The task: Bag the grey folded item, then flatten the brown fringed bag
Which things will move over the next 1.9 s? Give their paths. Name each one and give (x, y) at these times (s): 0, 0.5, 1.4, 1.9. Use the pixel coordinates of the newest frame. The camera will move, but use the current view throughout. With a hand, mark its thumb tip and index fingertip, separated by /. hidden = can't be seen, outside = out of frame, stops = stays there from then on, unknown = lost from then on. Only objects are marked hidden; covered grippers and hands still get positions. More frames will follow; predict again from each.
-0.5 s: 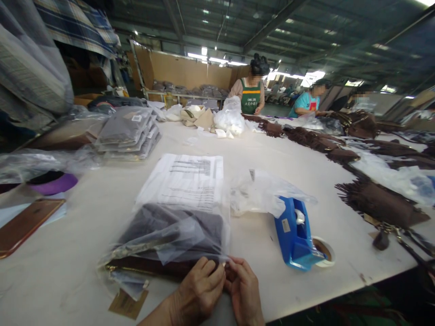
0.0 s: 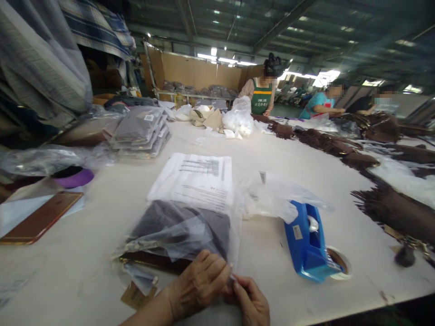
grey folded item: (178, 239) (188, 240) (181, 242) (182, 240)
clear plastic bag: (182, 234) (193, 235) (187, 236) (187, 236)
left hand: (226, 285)/(229, 274) (150, 240)/(157, 231) (121, 264)/(115, 245) (114, 255)/(123, 235)
right hand: (236, 282)/(230, 283) (193, 287)/(181, 277) (168, 272)/(165, 258) (153, 270)/(144, 259)

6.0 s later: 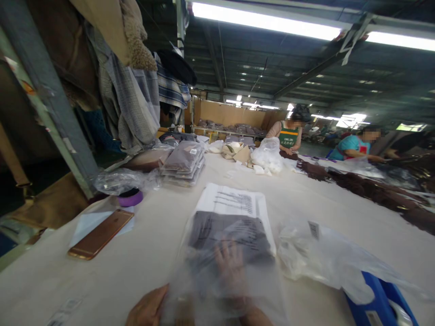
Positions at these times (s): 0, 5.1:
left hand: (157, 300)/(171, 288) (221, 302)/(237, 285)
right hand: (222, 258)/(214, 244) (264, 307)/(262, 286)

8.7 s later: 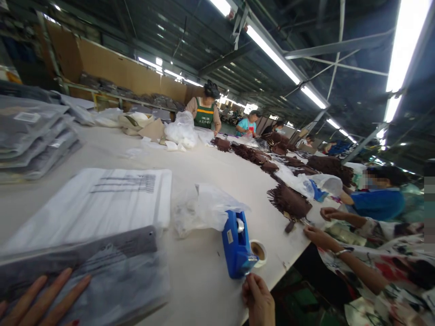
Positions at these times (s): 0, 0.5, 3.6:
right hand: (249, 277)/(246, 282) (146, 295)/(150, 306) outside

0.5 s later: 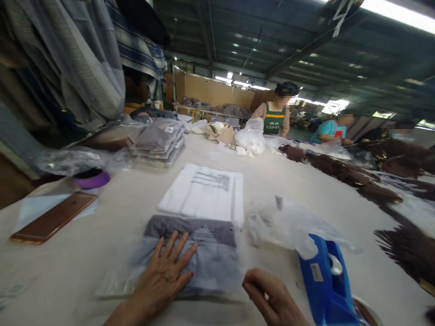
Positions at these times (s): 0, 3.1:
left hand: (189, 268)/(198, 246) (142, 265)/(142, 239)
right hand: (247, 287)/(248, 299) (187, 272)/(193, 280)

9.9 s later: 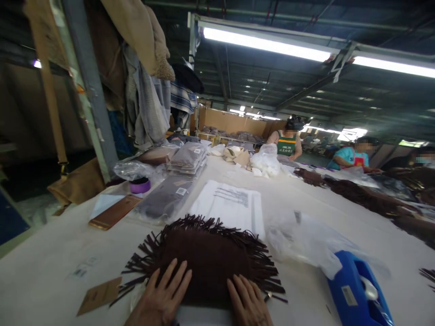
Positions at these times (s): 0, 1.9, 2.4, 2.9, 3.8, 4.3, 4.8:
brown fringed bag: (204, 263) (209, 283) (214, 282) (206, 286) (207, 291) (206, 293) (208, 289)
right hand: (243, 296)/(228, 281) outside/(259, 322) (243, 316)/(246, 298) (257, 269)/(253, 258) (237, 294)/(231, 269) outside/(278, 308) outside/(229, 304)

